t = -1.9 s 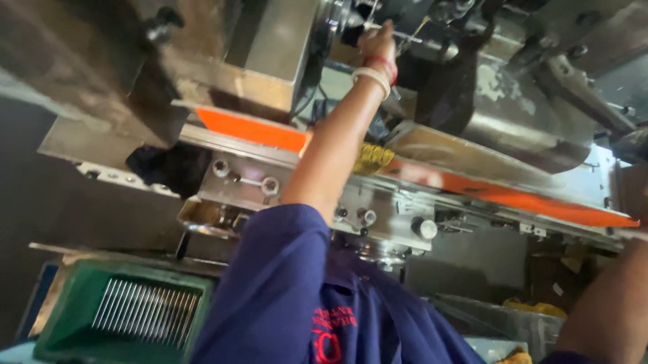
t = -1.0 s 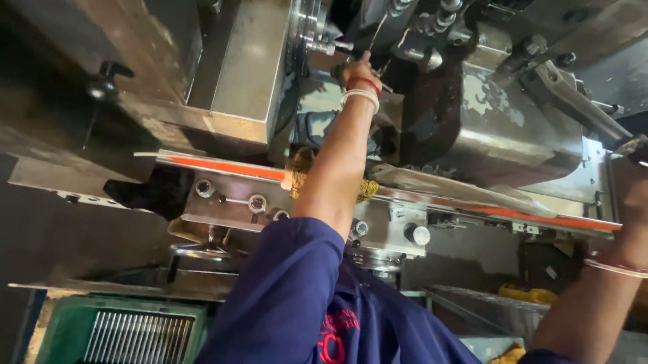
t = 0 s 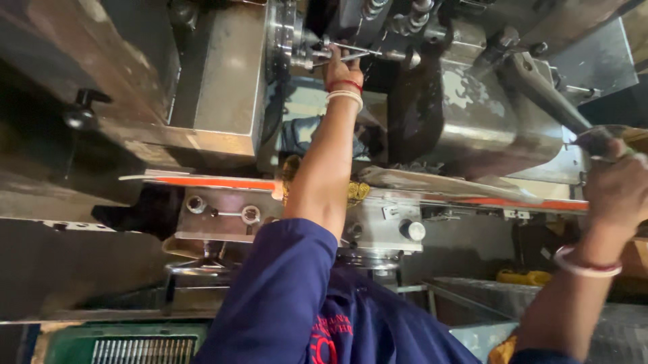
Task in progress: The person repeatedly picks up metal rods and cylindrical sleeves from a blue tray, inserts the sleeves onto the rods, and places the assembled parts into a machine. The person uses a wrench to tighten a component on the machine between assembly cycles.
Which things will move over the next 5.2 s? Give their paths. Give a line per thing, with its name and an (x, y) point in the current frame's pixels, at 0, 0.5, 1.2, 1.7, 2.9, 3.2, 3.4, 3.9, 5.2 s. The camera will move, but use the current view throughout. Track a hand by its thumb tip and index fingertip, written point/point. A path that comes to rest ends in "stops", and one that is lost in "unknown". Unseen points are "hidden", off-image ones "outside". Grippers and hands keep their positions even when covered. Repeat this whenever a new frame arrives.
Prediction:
steel rod workpiece: (341, 60) (348, 63) (255, 170) (144, 300) outside (221, 350) (217, 354) hidden hidden
steel rod workpiece: (354, 48) (361, 68) stops
steel rod workpiece: hidden hidden hidden hidden hidden hidden hidden outside (208, 270)
long metal tailstock lever: (555, 103) (567, 97) hidden hidden hidden hidden hidden hidden hidden
ball-tipped control lever: (230, 214) (230, 214) (244, 190) (275, 257) (275, 257) (275, 257) (275, 257) (275, 257) (278, 172)
left hand: (327, 37)/(336, 32) (354, 74)/(347, 62) (134, 194)/(125, 179) (148, 274)/(162, 287) outside outside outside outside (220, 250)/(216, 254)
right hand: (612, 150)/(612, 164) (621, 185)/(627, 177) (244, 211)/(249, 206) (189, 267)/(198, 278) (212, 347)/(209, 347) (227, 339)/(220, 349) (224, 348)/(216, 347) outside (266, 173)/(272, 180)

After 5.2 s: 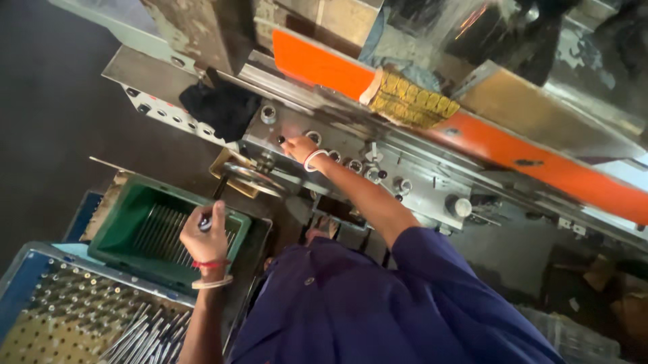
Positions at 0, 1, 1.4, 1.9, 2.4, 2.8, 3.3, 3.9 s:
steel rod workpiece: (206, 220) (229, 178) (234, 186) (225, 199) (246, 186) (270, 196) (298, 208) (302, 230)
small metal plug gauge: hidden hidden hidden hidden (287, 209) (289, 222) (315, 232) (417, 269)
ball-tipped control lever: (291, 141) (222, 165) stops
left hand: (220, 203)/(215, 207) (247, 162)/(248, 180) (253, 174)/(253, 196) (250, 179)/(248, 194) (266, 181)/(264, 194) (290, 192)/(282, 208) (320, 205)/(307, 219) (314, 175)/(310, 185)
right hand: (280, 142)/(285, 151) (280, 196)/(278, 188) (273, 200)/(270, 191) (256, 225)/(273, 227) (288, 220)/(299, 221) (302, 235)/(302, 226) (323, 242)/(322, 247) (414, 265)/(426, 264)

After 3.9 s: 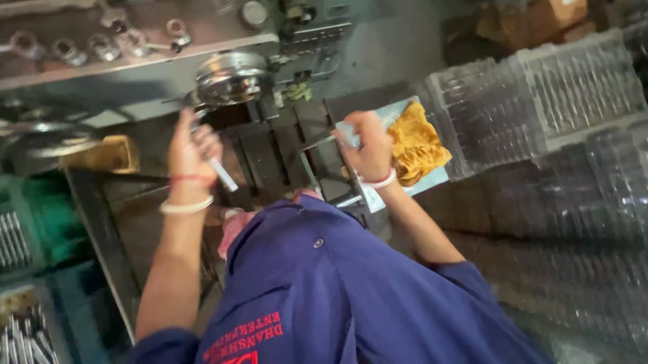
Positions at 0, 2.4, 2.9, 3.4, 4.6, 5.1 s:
steel rod workpiece: (220, 172) (212, 208) (199, 199) (159, 214) outside outside
small metal plug gauge: (344, 139) (384, 153) (384, 153) hidden hidden hidden
left hand: (186, 108)/(193, 122) (203, 163)/(202, 167) (174, 165)/(176, 168) (113, 197)/(123, 200) outside outside

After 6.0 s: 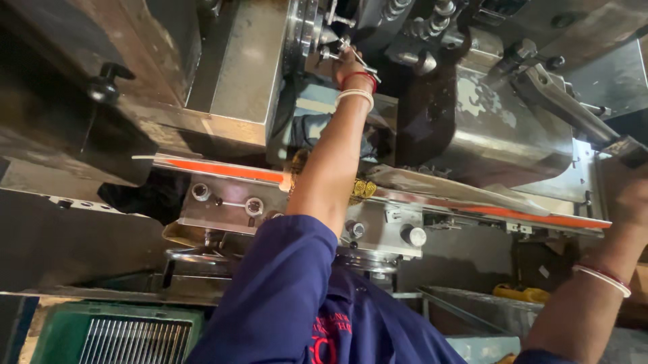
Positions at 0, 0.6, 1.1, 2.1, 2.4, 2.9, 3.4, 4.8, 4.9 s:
steel rod workpiece: (339, 58) (355, 64) (361, 70) (145, 316) (119, 310) (120, 322) outside hidden hidden
steel rod workpiece: (367, 69) (368, 57) (373, 53) hidden hidden hidden hidden hidden hidden
left hand: (346, 44)/(349, 45) (344, 50)/(347, 47) (363, 48)/(367, 48) (104, 269)/(119, 276) (121, 284)/(134, 297) (116, 298)/(123, 311) (141, 319)/(153, 327) outside outside
right hand: (630, 155)/(617, 169) (638, 171)/(630, 182) (579, 227)/(585, 212) (228, 233)/(228, 221) (157, 278)/(166, 292) (156, 285)/(167, 299) (145, 334)/(150, 330) (195, 301)/(190, 299) (209, 272)/(206, 267)

